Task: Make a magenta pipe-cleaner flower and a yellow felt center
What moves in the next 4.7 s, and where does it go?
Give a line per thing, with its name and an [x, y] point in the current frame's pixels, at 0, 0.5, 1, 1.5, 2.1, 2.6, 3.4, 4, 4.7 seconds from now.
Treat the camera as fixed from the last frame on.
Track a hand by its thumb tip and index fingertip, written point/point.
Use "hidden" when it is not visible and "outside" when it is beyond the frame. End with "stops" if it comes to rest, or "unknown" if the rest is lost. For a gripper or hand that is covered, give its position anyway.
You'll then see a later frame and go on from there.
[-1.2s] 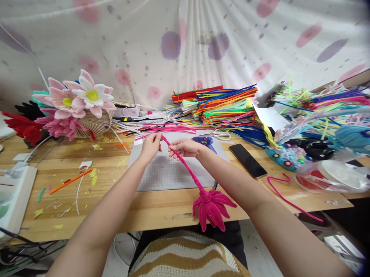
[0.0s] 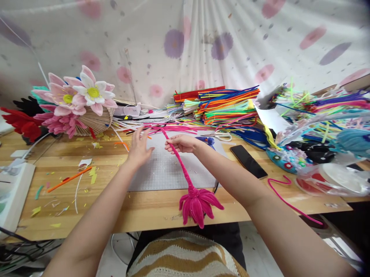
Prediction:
magenta pipe-cleaner flower: [191, 187] [204, 167] [166, 117] [151, 126] [139, 134] [147, 137] [150, 130] [149, 131] [147, 136]
left hand: [154, 146]/[152, 132] [160, 145]/[161, 145] [184, 158]/[179, 157] [160, 133]/[157, 137] [154, 136]/[153, 137] [173, 148]/[164, 142] [168, 143]/[161, 138] [164, 141]/[159, 137] [157, 142]/[155, 139]
right hand: [167, 142]/[166, 144] [178, 142]/[174, 149] [171, 143]/[172, 140] [167, 152]/[167, 149] [177, 150]/[172, 163] [181, 145]/[172, 158] [172, 155]/[173, 163] [173, 156]/[175, 164] [169, 159]/[169, 165]

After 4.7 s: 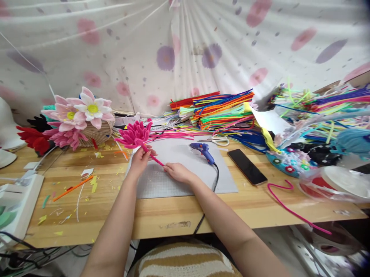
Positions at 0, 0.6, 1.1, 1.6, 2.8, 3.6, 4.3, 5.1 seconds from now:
magenta pipe-cleaner flower: [143, 145] [133, 145] [132, 143] hidden [132, 154] [132, 154] [131, 155] [124, 145]
blue hot glue gun: [203, 149] [203, 149] [203, 149] [203, 149] [205, 144] [214, 144] [215, 147] [215, 148]
left hand: [152, 151]/[150, 148] [148, 146]/[145, 145] [131, 146]/[130, 147] unknown
right hand: [164, 167]/[165, 173] [160, 162]/[161, 166] [171, 166]/[172, 170] [174, 164]/[173, 168] [203, 151]/[202, 148] [211, 151]/[212, 150] [214, 163]/[222, 153] [171, 170]/[173, 171]

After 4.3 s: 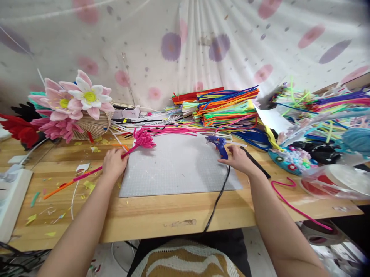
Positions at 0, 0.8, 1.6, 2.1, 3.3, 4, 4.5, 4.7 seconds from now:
magenta pipe-cleaner flower: [131, 150] [123, 140] [119, 140] [120, 140] [116, 135] [121, 133] [135, 143] [135, 144]
left hand: [127, 155]/[126, 152] [120, 146]/[119, 145] [118, 145]/[117, 144] [119, 145]/[119, 143] [115, 143]/[113, 142] [119, 144]/[119, 145] [132, 146]/[133, 147] [133, 147]/[133, 146]
right hand: [218, 160]/[225, 150] [174, 166]/[175, 168] [138, 147]/[139, 148] [164, 147]/[162, 146] [160, 144]/[159, 143] [167, 138]/[164, 136] [167, 138]/[165, 132] [170, 137]/[168, 132]

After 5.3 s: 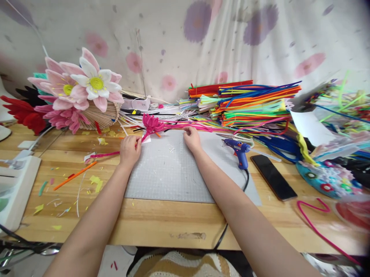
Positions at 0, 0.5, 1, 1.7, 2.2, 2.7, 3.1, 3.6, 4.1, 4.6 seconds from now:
larger yellow felt strip: hidden hidden hidden hidden hidden hidden hidden hidden [181, 119] [182, 162]
left hand: [141, 140]/[141, 141] [138, 137]/[137, 131] [160, 141]/[163, 135] [156, 139]/[158, 131] [154, 138]/[158, 132] [155, 138]/[159, 133] [153, 138]/[157, 132] stops
right hand: [186, 133]/[183, 130] [189, 145]/[186, 144] [196, 142]/[193, 145] [187, 124]/[184, 124] [182, 123]/[181, 119] [187, 132]/[186, 129] [183, 111]/[178, 109] [180, 113]/[176, 110] [180, 116]/[179, 113] [179, 111]/[176, 108]

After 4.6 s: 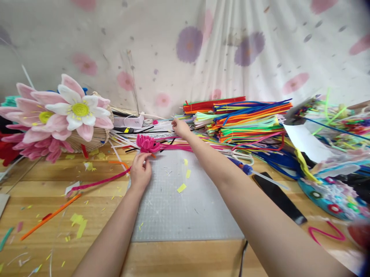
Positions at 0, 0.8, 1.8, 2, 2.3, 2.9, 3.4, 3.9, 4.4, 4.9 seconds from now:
right hand: [175, 127]/[172, 125] [172, 129]/[170, 125] [173, 131]/[171, 125] [173, 133]/[171, 126] [171, 132]/[169, 126] [174, 127]/[170, 123] [171, 131]/[168, 125] [172, 132]/[168, 127] [170, 133]/[169, 126] [179, 135]/[181, 130]

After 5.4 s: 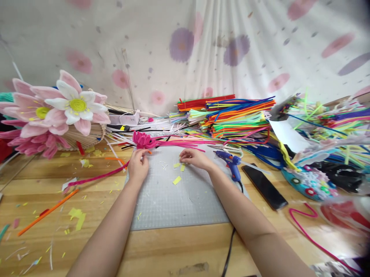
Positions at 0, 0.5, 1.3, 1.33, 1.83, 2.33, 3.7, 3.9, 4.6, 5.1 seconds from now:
yellow felt strip: hidden hidden hidden hidden hidden hidden hidden [110, 165] [162, 165] [161, 171]
left hand: [144, 156]/[149, 151] [159, 164]/[164, 156] [141, 158]/[147, 147] [140, 159]/[146, 147] [139, 153]/[136, 145] [133, 153]/[133, 146] unknown
right hand: [182, 162]/[181, 158] [185, 152]/[186, 152] [186, 153]/[184, 154] [186, 153]/[184, 154] [185, 152]/[184, 153] [186, 151]/[187, 150] [186, 153]/[185, 153] [186, 153]/[185, 153] [163, 176]/[166, 159] [166, 172]/[166, 161]

